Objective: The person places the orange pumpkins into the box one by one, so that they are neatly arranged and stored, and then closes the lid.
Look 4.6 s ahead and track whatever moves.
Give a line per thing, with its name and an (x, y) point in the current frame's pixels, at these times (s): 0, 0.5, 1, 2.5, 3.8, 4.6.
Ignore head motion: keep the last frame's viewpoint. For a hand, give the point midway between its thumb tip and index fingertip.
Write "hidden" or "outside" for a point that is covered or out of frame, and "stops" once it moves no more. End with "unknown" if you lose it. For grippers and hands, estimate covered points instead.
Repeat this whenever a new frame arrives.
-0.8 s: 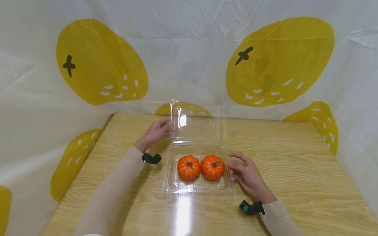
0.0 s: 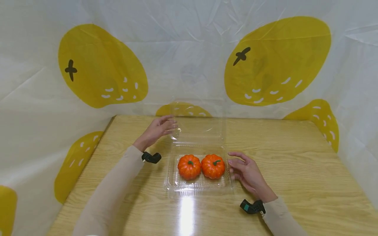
clear plastic clamshell box: (199, 152) (200, 151) (200, 152) (201, 161) (199, 162) (198, 161)
left hand: (176, 119) (176, 113) (175, 113) (181, 134) (179, 153) (179, 159)

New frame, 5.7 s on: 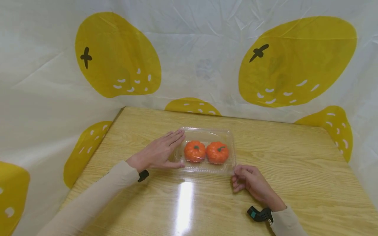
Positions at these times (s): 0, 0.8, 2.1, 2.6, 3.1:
left hand: (187, 151) (173, 141) (179, 168) stops

